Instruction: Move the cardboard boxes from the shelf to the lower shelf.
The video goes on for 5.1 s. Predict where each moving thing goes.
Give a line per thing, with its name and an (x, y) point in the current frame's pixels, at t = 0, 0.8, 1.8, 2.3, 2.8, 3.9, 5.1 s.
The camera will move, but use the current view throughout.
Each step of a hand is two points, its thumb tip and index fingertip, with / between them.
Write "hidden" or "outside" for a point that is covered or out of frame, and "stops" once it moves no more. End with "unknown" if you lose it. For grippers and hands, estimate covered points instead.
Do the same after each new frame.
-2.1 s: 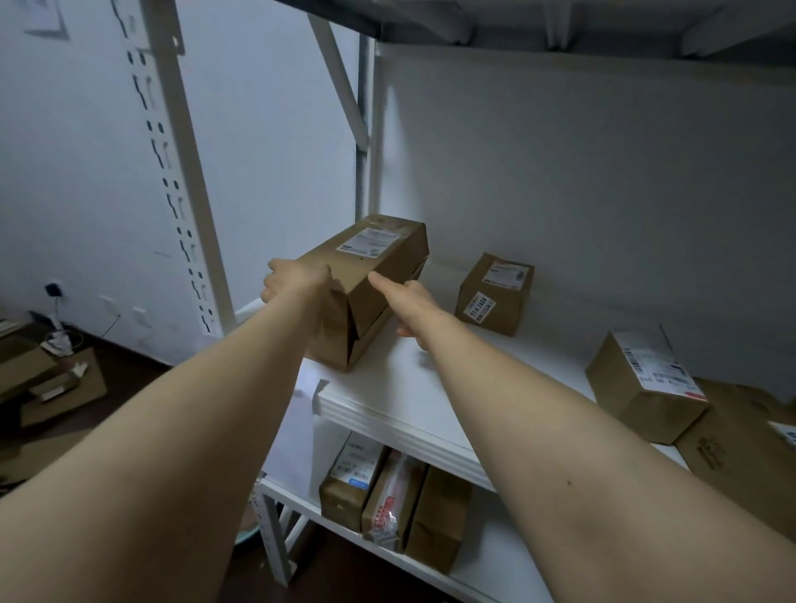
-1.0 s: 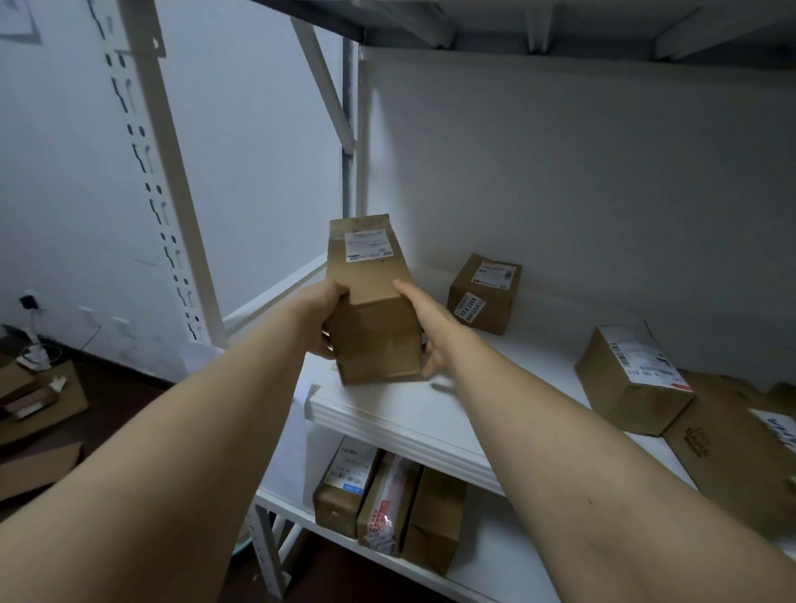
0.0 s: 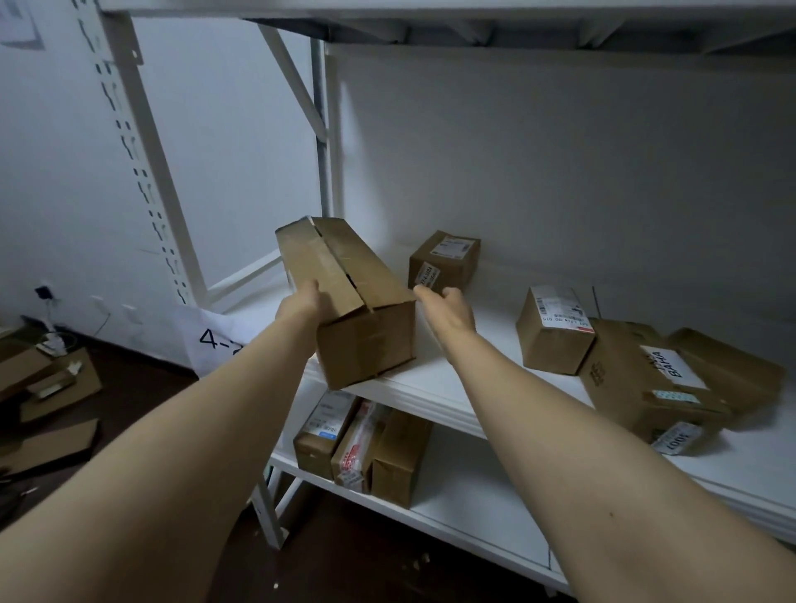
long cardboard box: (346, 298) (360, 288) outside outside (657, 594) (573, 525) (618, 526)
left hand: (313, 278)/(310, 297) (333, 327)/(330, 330) outside outside outside (569, 539)/(548, 536) (652, 585)/(615, 569)
right hand: (419, 285)/(440, 289) (408, 322)/(421, 319) outside outside outside (618, 584)/(620, 588) (699, 599)/outside

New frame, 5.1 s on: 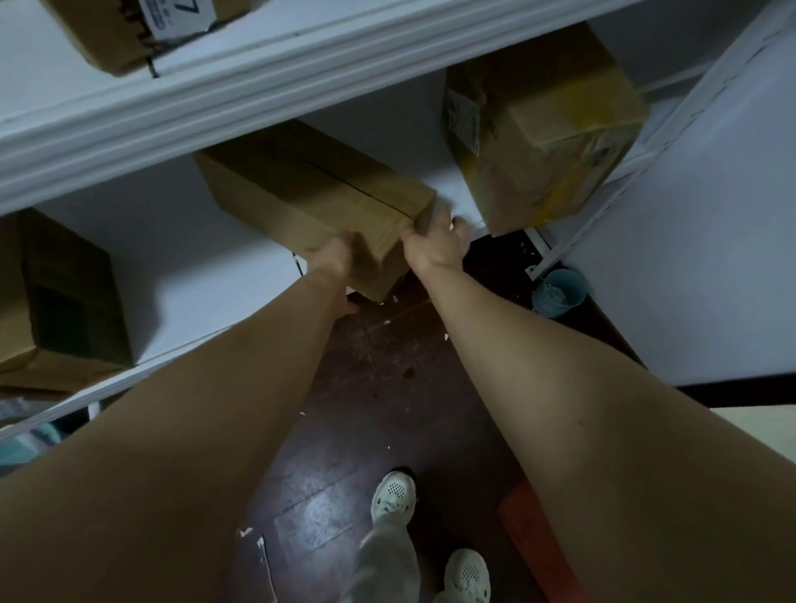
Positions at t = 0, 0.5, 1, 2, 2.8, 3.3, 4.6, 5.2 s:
long cardboard box: (323, 205) (365, 200) (437, 166) (445, 141) stops
left hand: (361, 239)/(339, 249) (349, 237)/(346, 214) (433, 219)/(430, 197) (525, 183)/(526, 204) outside outside outside unknown
right hand: (405, 217)/(446, 201) (408, 224)/(447, 210) (466, 216)/(474, 233) (528, 157)/(509, 193) outside outside outside outside

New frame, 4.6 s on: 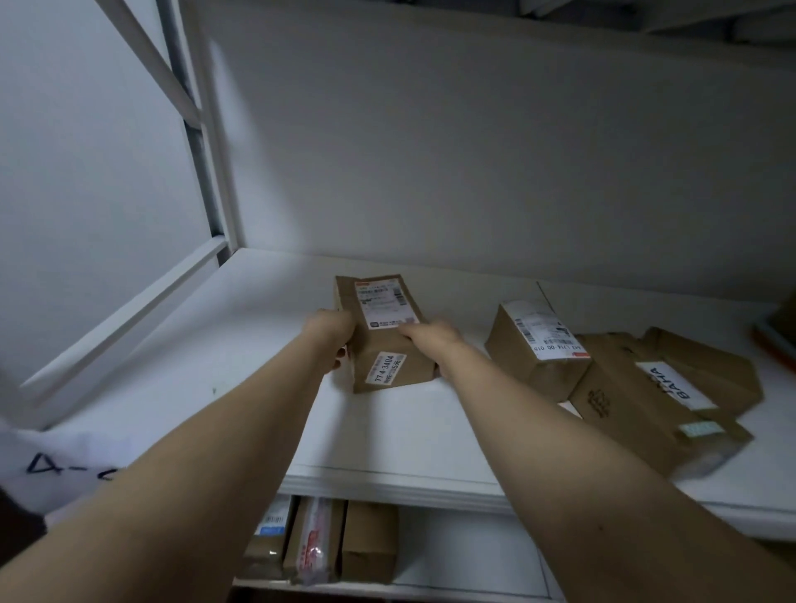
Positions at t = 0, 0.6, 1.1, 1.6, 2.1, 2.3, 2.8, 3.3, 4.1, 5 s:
cardboard box with two white labels: (386, 332) (402, 301) (418, 353) (500, 465) (565, 532) (597, 574) outside outside (656, 535) (655, 567)
left hand: (352, 324)/(354, 332) (457, 354)/(421, 346) (548, 472)/(434, 421) (548, 528)/(483, 508) (692, 601)/outside outside outside outside (673, 547)/(672, 554) outside
right hand: (391, 327)/(400, 334) (426, 397)/(478, 334) (501, 544)/(540, 414) (687, 554)/(643, 550) outside outside outside outside (677, 584)/(681, 587) outside

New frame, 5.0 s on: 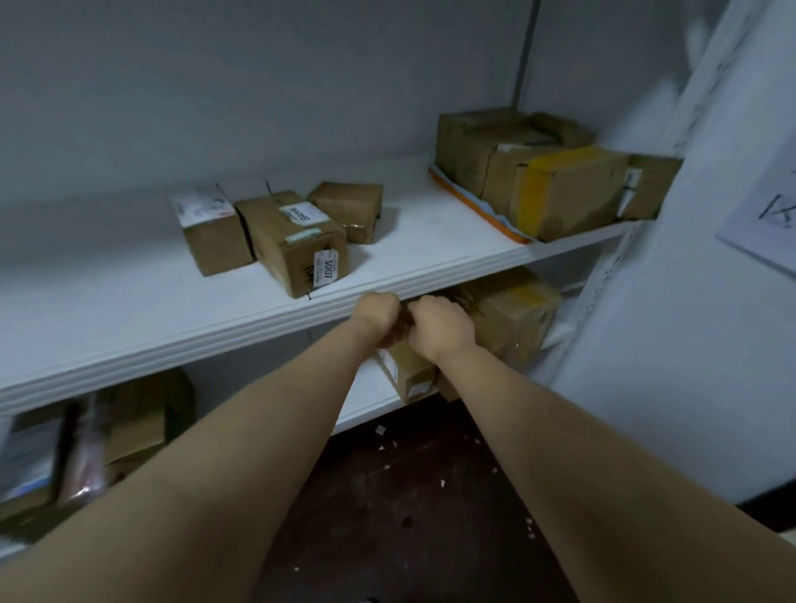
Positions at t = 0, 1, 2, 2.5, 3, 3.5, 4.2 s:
cardboard box printed BAHA: (295, 241) (288, 233) (290, 222) (247, 231) (243, 244) (201, 268) (316, 411)
left hand: (394, 310)/(407, 318) (248, 243)/(262, 247) (294, 218)/(286, 227) (267, 223)/(252, 235) (238, 277)/(239, 258) (237, 294)/(226, 281) (293, 429)/(290, 426)
right hand: (414, 323)/(412, 318) (272, 262)/(337, 208) (324, 252)/(344, 226) (279, 297)/(322, 219) (301, 221)/(275, 265) (263, 302)/(277, 274) (308, 435)/(333, 377)

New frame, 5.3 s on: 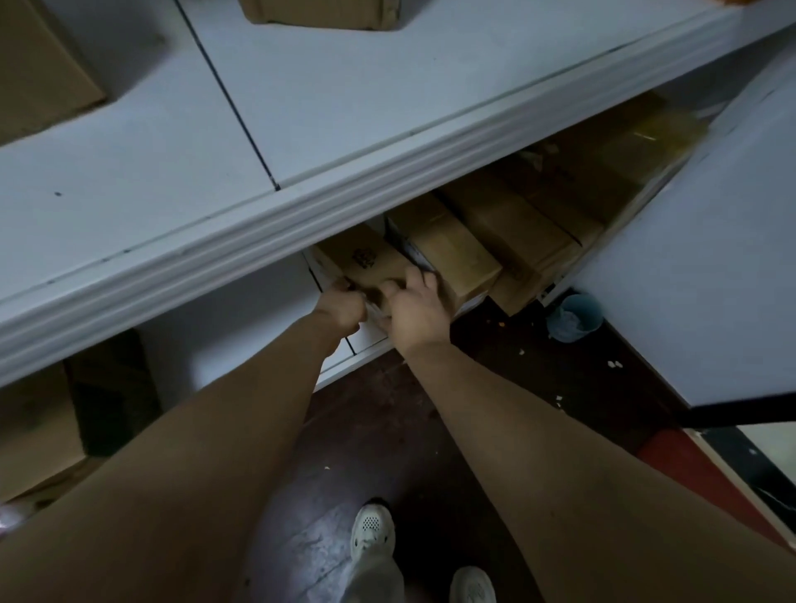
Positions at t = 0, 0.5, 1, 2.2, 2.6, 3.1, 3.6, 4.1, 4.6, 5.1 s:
cardboard box printed BAHA: (367, 267) (375, 269) (379, 265) (377, 289) stops
narrow cardboard box with large label: (44, 72) (44, 72) (44, 72) (44, 72) (61, 36) outside outside (218, 405) (284, 347) (313, 316)
left hand: (360, 316)/(361, 288) (410, 291)/(358, 242) (384, 301)/(372, 247) outside outside outside unknown
right hand: (391, 311)/(385, 282) (446, 269)/(473, 243) (431, 286)/(454, 239) outside outside outside unknown

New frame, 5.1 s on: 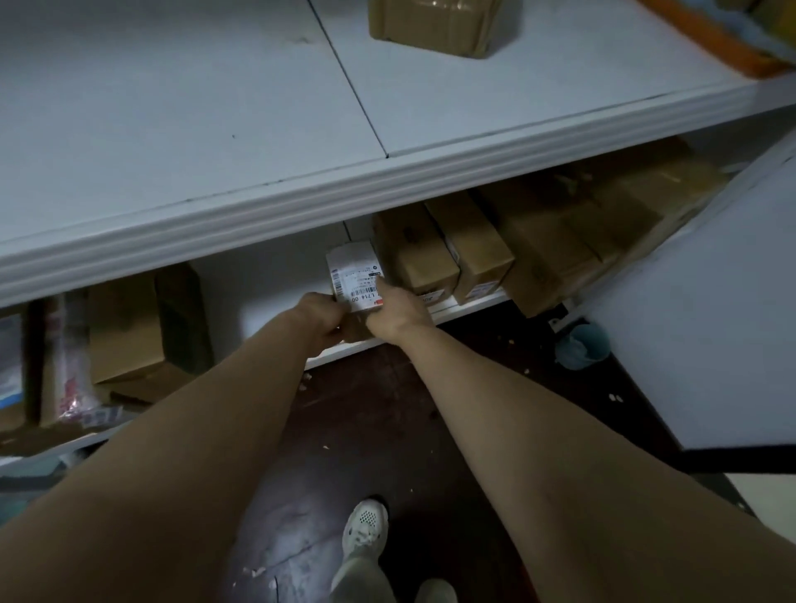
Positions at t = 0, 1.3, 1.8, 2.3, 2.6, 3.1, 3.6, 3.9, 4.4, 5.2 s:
narrow cardboard box with large label: (357, 286) (373, 285) stops
small taped cardboard box: (433, 25) (433, 25) (433, 25) outside outside (432, 46) (361, 269) (316, 329) (291, 340) (298, 305)
left hand: (348, 306)/(352, 311) (462, 270)/(479, 268) outside outside outside outside (252, 165)/(228, 262) (286, 398)/(233, 360) (283, 371)/(254, 375) (289, 334)/(279, 322)
right hand: (374, 315)/(380, 271) (476, 260)/(468, 263) (519, 12)/outside outside outside outside/(546, 19) (503, 221)/(472, 245) (331, 380)/(396, 298) (287, 357)/(324, 341) (307, 320)/(319, 323)

